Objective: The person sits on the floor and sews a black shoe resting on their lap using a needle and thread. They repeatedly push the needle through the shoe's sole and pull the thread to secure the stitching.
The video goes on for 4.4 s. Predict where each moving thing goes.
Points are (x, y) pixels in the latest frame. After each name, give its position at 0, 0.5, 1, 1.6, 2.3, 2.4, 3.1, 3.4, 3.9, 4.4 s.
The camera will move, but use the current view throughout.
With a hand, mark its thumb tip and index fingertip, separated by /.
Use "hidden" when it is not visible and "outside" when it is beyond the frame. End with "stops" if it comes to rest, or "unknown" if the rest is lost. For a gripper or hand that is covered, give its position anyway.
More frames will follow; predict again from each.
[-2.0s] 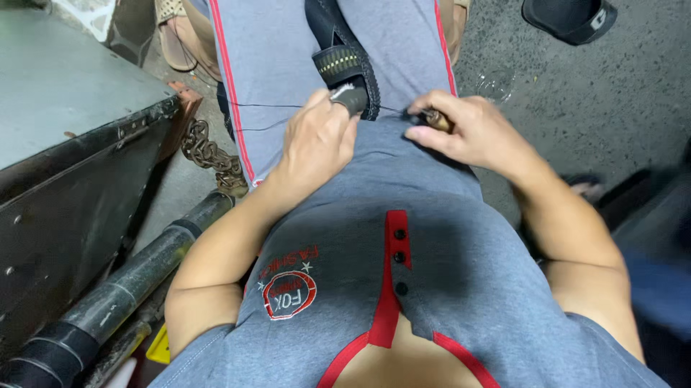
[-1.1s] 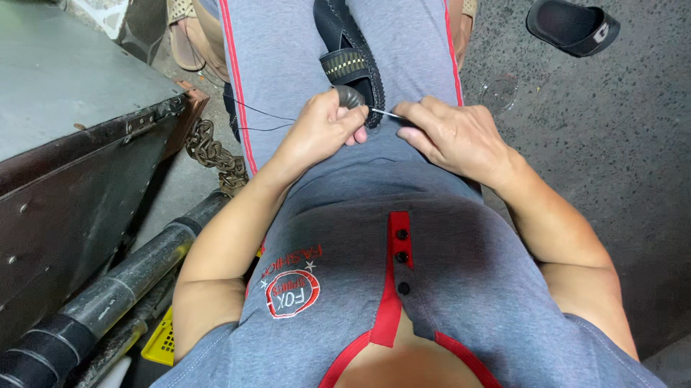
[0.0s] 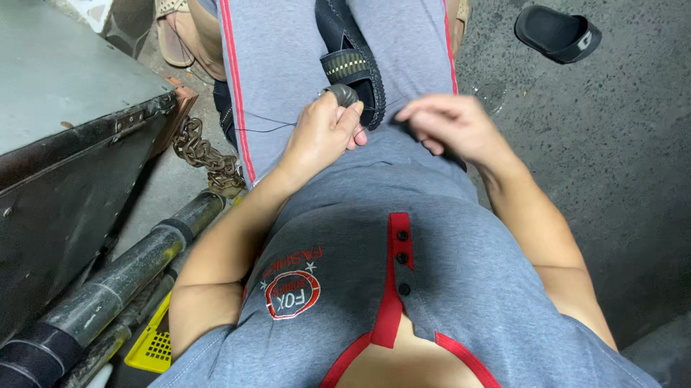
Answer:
black sandal with gold-striped strap: (350, 59) (352, 61) (359, 83) (346, 54) (347, 39) (348, 40) (345, 46) (346, 64) (349, 55) (352, 53)
wooden-handled sewing awl: (445, 114) (422, 110) (417, 94) (437, 94) (395, 112) (395, 112) (388, 120) (385, 123) (410, 112) (419, 113)
black thread: (270, 122) (270, 132) (381, 74) (259, 124) (264, 83) (266, 83) (272, 85) (258, 92) (261, 104) (270, 104)
left hand: (361, 106)/(356, 116) (359, 119)/(350, 121) (372, 15)/(372, 25) (389, 114)/(388, 127) (377, 132)/(368, 76) (378, 132)/(368, 78) (381, 130)/(375, 85) (360, 126)/(351, 123) (371, 110)/(371, 103) (367, 118)/(369, 114)
right hand: (413, 119)/(399, 119) (394, 116)/(394, 94) (388, 114)/(396, 117) (405, 107)/(411, 110) (416, 125)/(390, 100) (415, 124)/(390, 100) (402, 124)/(381, 102) (403, 132)/(382, 120) (407, 114)/(384, 109) (413, 121)/(385, 109)

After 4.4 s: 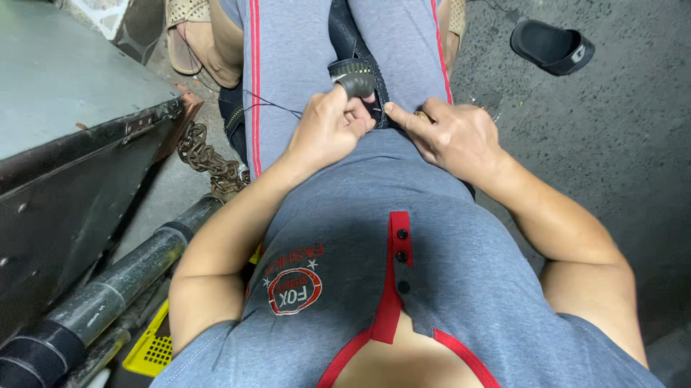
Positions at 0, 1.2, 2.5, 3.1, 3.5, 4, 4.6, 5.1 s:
black sandal with gold-striped strap: (355, 58) (354, 66) (356, 73) (354, 78) (359, 78) (367, 97) (354, 72) (356, 77)
wooden-handled sewing awl: (419, 115) (413, 147) (470, 108) (666, 38) (421, 136) (424, 123) (439, 107) (394, 128)
black thread: (275, 106) (284, 113) (410, 119) (504, 81) (393, 146) (389, 100) (379, 167) (358, 128)
left hand: (369, 120)/(370, 116) (385, 131)/(380, 137) (364, 134)/(361, 124) (361, 142)/(342, 134) (367, 144)/(376, 146) (378, 16)/(382, 42) (387, 149)/(382, 154) (309, 97)/(324, 70)
right hand: (413, 123)/(386, 111) (390, 148)/(389, 147) (441, 112)/(446, 88) (614, 34)/(625, 28) (405, 148)/(402, 138) (394, 145)/(396, 146) (421, 118)/(408, 92) (419, 142)/(391, 121)

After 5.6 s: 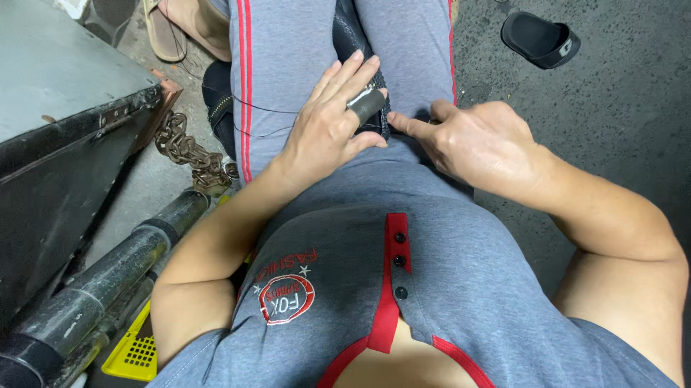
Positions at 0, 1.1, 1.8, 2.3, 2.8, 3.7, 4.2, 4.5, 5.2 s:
black sandal with gold-striped strap: (354, 56) (361, 41) (360, 50) (356, 53) (373, 51) (364, 48) (364, 48) (365, 49) (360, 46)
wooden-handled sewing awl: hidden hidden (406, 107) (403, 115) (450, 136) (430, 120) (396, 122) (392, 118) (413, 99)
black thread: (270, 110) (262, 102) (265, 120) (261, 120) (276, 100) (277, 99) stops
left hand: (385, 147)/(383, 92) (383, 117)/(382, 68) (373, 117)/(374, 108) (362, 113)/(363, 93) (364, 107)/(364, 104) (376, 121)/(374, 119) (367, 116)/(371, 115) (365, 109)/(367, 110) (365, 111)/(349, 111)
right hand: (417, 143)/(392, 116) (397, 117)/(386, 98) (398, 112)/(386, 104) (413, 123)/(386, 104) (427, 151)/(420, 115) (412, 124)/(404, 97) (405, 131)/(395, 119) (400, 129)/(390, 116) (396, 100)/(396, 92)

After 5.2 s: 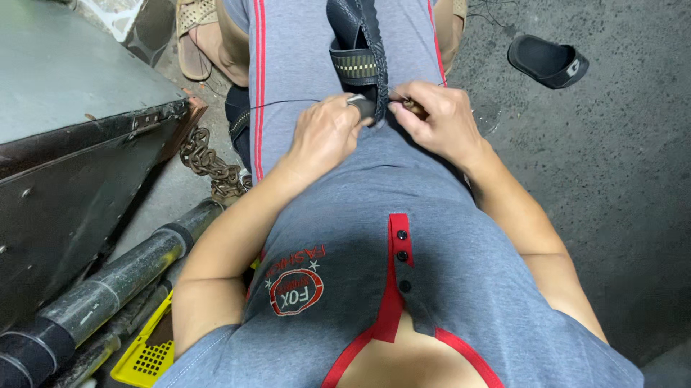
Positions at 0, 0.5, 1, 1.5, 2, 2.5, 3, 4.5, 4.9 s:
black sandal with gold-striped strap: (360, 56) (353, 52) (353, 52) (353, 52) (348, 45) (343, 34) (342, 53) (350, 35) (355, 37)
wooden-handled sewing awl: (410, 106) (429, 95) (432, 93) (411, 98) (392, 103) hidden hidden (397, 113) (422, 120)
black thread: (285, 101) (390, 81) (390, 85) (295, 91) (275, 80) (280, 81) (280, 96) (284, 95) (288, 93)
left hand: (367, 118)/(353, 119) outside/(398, 10) outside/(382, 18) (213, 53)/(182, 63) (382, 132)/(366, 49) (387, 127)/(371, 46) (355, 122)/(354, 125) (370, 108)/(374, 92) (369, 102)/(374, 88)
right hand: (395, 106)/(395, 99) (395, 108)/(398, 108) (401, 109)/(408, 109) (417, 118)/(398, 84) (416, 118)/(389, 92) (414, 113)/(389, 91) (396, 119)/(380, 108) (427, 122)/(393, 111) (452, 131)/(421, 116)

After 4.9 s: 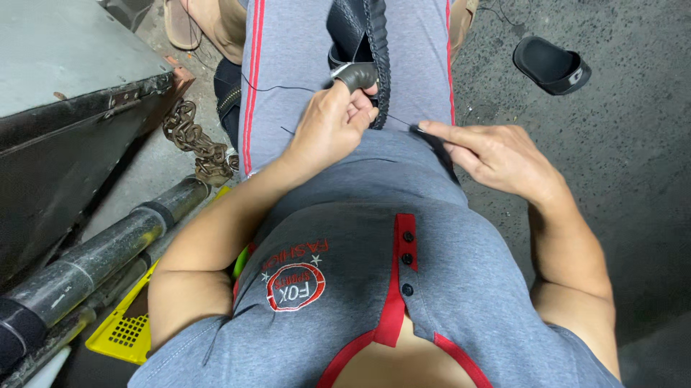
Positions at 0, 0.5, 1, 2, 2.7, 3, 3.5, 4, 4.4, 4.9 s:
black sandal with gold-striped strap: (361, 54) (348, 71) (346, 73) (344, 74) (327, 76) (330, 53) (335, 40) (324, 37) (319, 36) (290, 13)
wooden-handled sewing awl: (421, 130) (420, 129) (391, 133) hidden hidden hidden (348, 101) (342, 102) hidden hidden
black thread: (283, 87) (279, 87) (277, 87) (288, 68) (264, 83) (264, 86) (257, 80) (253, 79) (259, 84) (252, 79)
left hand: (368, 106)/(375, 91) (355, 123)/(359, 105) (350, 126)/(345, 122) (380, 129)/(383, 115) (353, 134)/(319, 96) (358, 137)/(326, 114) (332, 114)/(322, 128) (328, 117)/(326, 123) (331, 120)/(321, 131) (333, 116)/(329, 122)
right hand: (450, 145)/(420, 126) (423, 135)/(417, 129) (391, 136)/(390, 136) (625, 162)/(603, 175) (378, 73)/(366, 90) (375, 67)/(359, 79) (362, 122)/(343, 89) (355, 120)/(331, 92) (367, 120)/(342, 99) (351, 105)/(336, 89)

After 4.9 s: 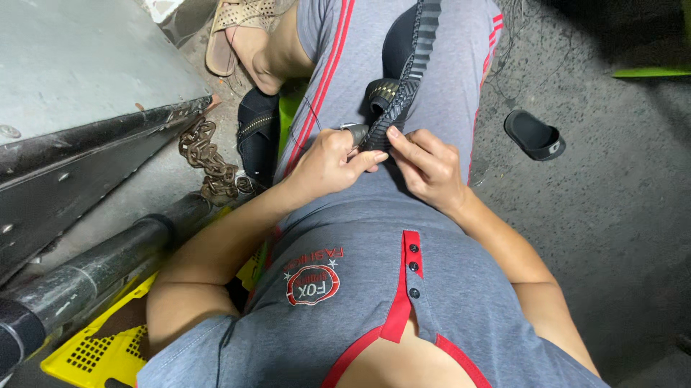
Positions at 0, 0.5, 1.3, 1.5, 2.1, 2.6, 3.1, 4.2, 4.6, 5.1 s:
black sandal with gold-striped strap: (404, 78) (403, 75) (402, 104) (404, 106) (394, 110) (392, 112) (400, 106) (401, 105) (401, 102) (404, 88)
wooden-handled sewing awl: hidden hidden (388, 159) (387, 160) (406, 159) (399, 173) hidden (443, 186) (432, 161) (466, 181)
black thread: (315, 114) (316, 118) (348, 161) (357, 179) (370, 152) (315, 143) (415, 171) (412, 166) (324, 130) (430, 163)
left hand: (381, 155)/(375, 160) (376, 155)/(368, 159) (337, 167)/(326, 174) (345, 189)/(344, 194) (367, 155)/(360, 154) (369, 169)/(360, 165) (418, 192)/(408, 157) (403, 167)/(405, 141) (400, 165)/(405, 136) (411, 165)/(420, 141)
right hand: (395, 148)/(389, 134) (389, 144)/(385, 133) (392, 165)/(388, 159) (392, 167)/(387, 160) (396, 168)/(390, 158) (416, 181)/(395, 166) (458, 199)/(431, 179) (435, 190)/(431, 178) (412, 169)/(418, 145) (454, 185)/(463, 174)

